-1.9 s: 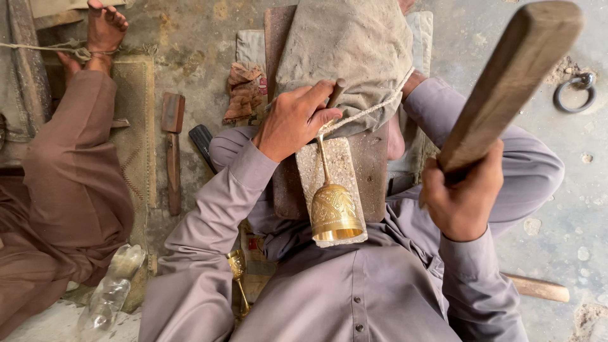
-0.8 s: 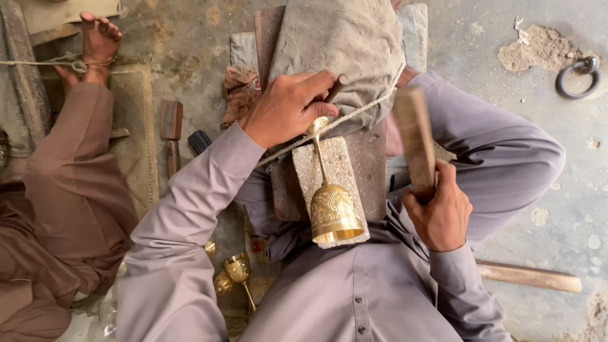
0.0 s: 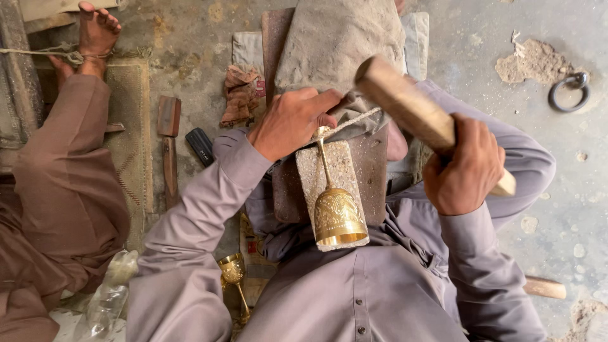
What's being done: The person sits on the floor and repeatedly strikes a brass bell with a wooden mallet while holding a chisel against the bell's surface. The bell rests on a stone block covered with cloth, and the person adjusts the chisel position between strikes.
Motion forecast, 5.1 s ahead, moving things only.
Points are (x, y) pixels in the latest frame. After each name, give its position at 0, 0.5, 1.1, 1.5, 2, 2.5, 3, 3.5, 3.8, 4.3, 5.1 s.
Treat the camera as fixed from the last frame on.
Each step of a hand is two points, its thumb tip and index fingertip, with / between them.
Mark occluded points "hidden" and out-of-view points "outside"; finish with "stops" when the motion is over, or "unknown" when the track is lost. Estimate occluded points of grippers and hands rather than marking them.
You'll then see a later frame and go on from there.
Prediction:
wooden mallet stick: (429, 123) (430, 85) (425, 83) (433, 75) (438, 111) (444, 105) (418, 71) (345, 75) (390, 57) (434, 125) (386, 195)
small metal chisel: (340, 105) (304, 101) (304, 108) (328, 101) (326, 101) (334, 107) (310, 102) (307, 107) (305, 111) (329, 115) (287, 103)
left hand: (336, 111)/(343, 98) (321, 114)/(305, 108) (318, 112)/(308, 105) (336, 113)/(332, 97) (335, 119)/(329, 98) (338, 119)/(334, 101) (320, 116)/(311, 100) (295, 118)/(290, 120) (316, 120)/(310, 105) (318, 119)/(329, 107) (303, 110)/(294, 101)
right hand: (445, 148)/(455, 120) (427, 92)/(435, 78) (439, 83)/(436, 71) (452, 124)/(448, 110) (436, 139)/(456, 125) (443, 133)/(455, 113) (434, 93)/(432, 85) (349, 75)/(347, 73) (421, 75)/(423, 80) (447, 137)/(447, 115) (366, 237)/(367, 207)

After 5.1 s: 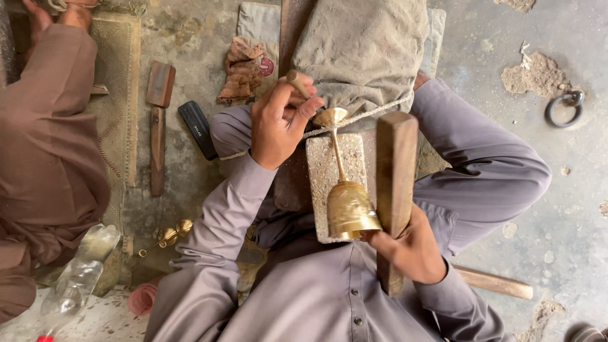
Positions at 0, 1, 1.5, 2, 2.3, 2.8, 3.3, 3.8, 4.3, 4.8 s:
wooden mallet stick: (394, 195) (440, 158) (486, 108) (465, 131) (453, 144) (428, 163) (454, 107) (470, 95) (441, 142) (459, 142)
small metal chisel: (302, 89) (384, 115) (356, 89) (355, 89) (377, 102) (378, 116) (320, 96) (333, 93) (372, 109) (340, 90)
left hand: (319, 99)/(309, 88) (367, 115)/(395, 110) (361, 109)/(360, 83) (360, 106)/(352, 90) (366, 105)/(388, 89) (365, 106)/(377, 108) (338, 105)/(321, 102) (346, 107)/(331, 95) (357, 106)/(373, 103) (349, 112)/(341, 80)
right hand: (372, 236)/(374, 206) (423, 198)/(450, 169) (474, 156)/(500, 121) (481, 163)/(492, 127) (454, 184)/(475, 155) (429, 196)/(454, 166) (474, 154)/(501, 97) (463, 101)/(472, 61) (451, 172)/(469, 127) (448, 176)/(480, 143)

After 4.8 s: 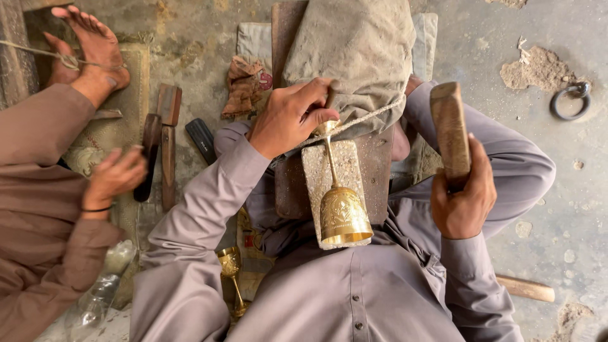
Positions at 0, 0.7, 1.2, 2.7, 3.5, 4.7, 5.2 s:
wooden mallet stick: (453, 141) (437, 101) (404, 82) (503, 82) (415, 115) (435, 179) (432, 88)
small metal chisel: (329, 98) (321, 106) (296, 106) (323, 107) (285, 119) (308, 104) (314, 109)
left hand: (339, 118)/(329, 89) (332, 117)/(321, 109) (314, 113)/(305, 115) (326, 121)/(322, 98) (303, 124)/(293, 124) (326, 111)/(315, 111) (330, 114)/(318, 108)
right hand: (446, 176)/(473, 140) (431, 99)/(436, 75) (403, 78)/(397, 45) (430, 133)/(472, 109) (338, 87)/(349, 69) (397, 206)/(422, 166) (441, 127)/(458, 91)

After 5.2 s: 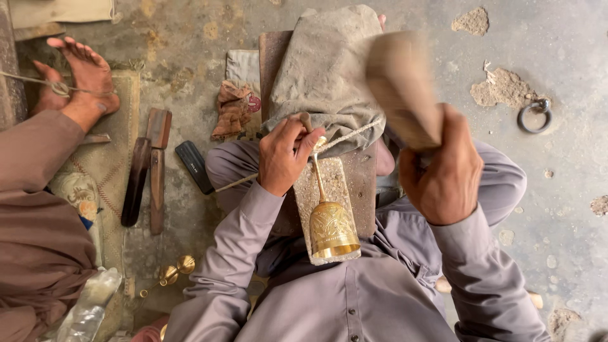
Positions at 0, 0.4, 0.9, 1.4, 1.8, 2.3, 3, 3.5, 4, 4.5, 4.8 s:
wooden mallet stick: (413, 105) (423, 145) (436, 145) (418, 157) (421, 163) (422, 129) (365, 61) (366, 64) (415, 94) (333, 200) (369, 207)
small metal chisel: (307, 124) (331, 117) (345, 122) (336, 117) (344, 127) (322, 120) (293, 121) (296, 120) (301, 122) (265, 115) (284, 119)
left hand: (322, 129)/(311, 124) (338, 133)/(325, 115) (344, 139)/(345, 116) (343, 134)/(338, 115) (340, 140)/(346, 119) (327, 135)/(319, 116) (311, 128)/(299, 131) (312, 127)/(300, 130) (313, 129)/(304, 129) (284, 125)/(273, 117) (302, 132)/(291, 117)
right hand: (423, 139)/(435, 107) (434, 169)/(444, 141) (423, 184)/(443, 158) (422, 193)/(433, 168) (428, 179)/(444, 155) (423, 132)/(437, 121) (389, 84)/(386, 65) (411, 82)/(404, 74) (416, 87)/(411, 86) (351, 249)/(370, 215) (351, 256)/(347, 221)

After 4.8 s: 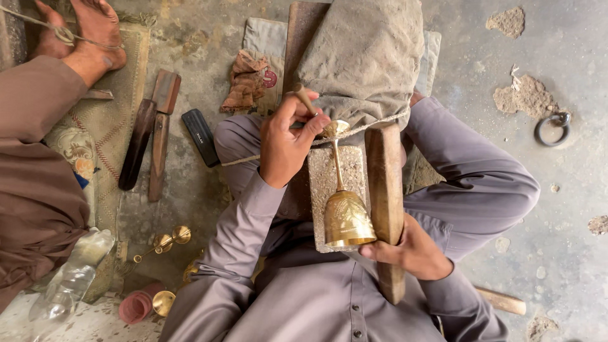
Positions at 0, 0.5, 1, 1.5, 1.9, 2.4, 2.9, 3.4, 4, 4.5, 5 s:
wooden mallet stick: (387, 204) (485, 125) (462, 112) (455, 150) (466, 112) (477, 87) (499, 83) (473, 100) (473, 86) (489, 91) (456, 99)
small metal chisel: (308, 103) (363, 110) (368, 110) (363, 99) (344, 107) (346, 104) (355, 102) (355, 102) (357, 101) (361, 101) (363, 102)
left hand: (327, 118)/(315, 100) (364, 126)/(368, 98) (368, 124)/(371, 99) (364, 113)/(365, 99) (354, 115)/(343, 101) (357, 114)/(346, 100) (363, 113)/(354, 96) (362, 117)/(354, 97) (362, 115)/(357, 92) (364, 117)/(359, 94) (366, 119)/(363, 93)
right hand: (364, 252)/(362, 216) (446, 173)/(470, 140) (459, 156)/(468, 136) (458, 166)/(464, 141) (470, 136)/(483, 126) (471, 114)/(480, 95) (486, 109)/(484, 80) (473, 105)/(473, 88) (470, 111)/(477, 79) (471, 125)/(473, 97) (466, 131)/(470, 113)

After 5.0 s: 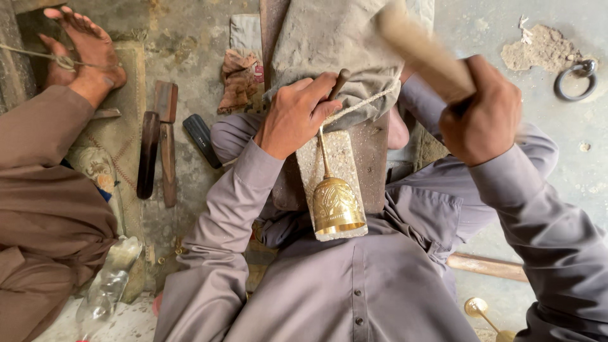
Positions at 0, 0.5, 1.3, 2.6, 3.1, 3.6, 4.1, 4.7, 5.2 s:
wooden mallet stick: (439, 68) (445, 85) (455, 59) (402, 81) (408, 94) (414, 110) (390, 66) (364, 83) (318, 59)
small metal chisel: (337, 86) (341, 89) (315, 89) (318, 89) (322, 93) (326, 94) (290, 103) (291, 109) (293, 101)
left hand: (343, 104)/(336, 77) (346, 105)/(342, 81) (326, 104)/(314, 82) (329, 102)/(314, 84) (330, 106)/(321, 86) (329, 111)/(322, 91) (309, 106)/(299, 107) (307, 106)/(299, 108) (308, 106)/(301, 103)
right hand: (455, 102)/(456, 81) (465, 104)/(459, 84) (429, 133)/(473, 45) (411, 87)/(430, 66) (441, 118)/(437, 86) (444, 134)/(447, 111) (411, 122)/(430, 52) (386, 85)/(390, 66) (398, 83)/(396, 69)

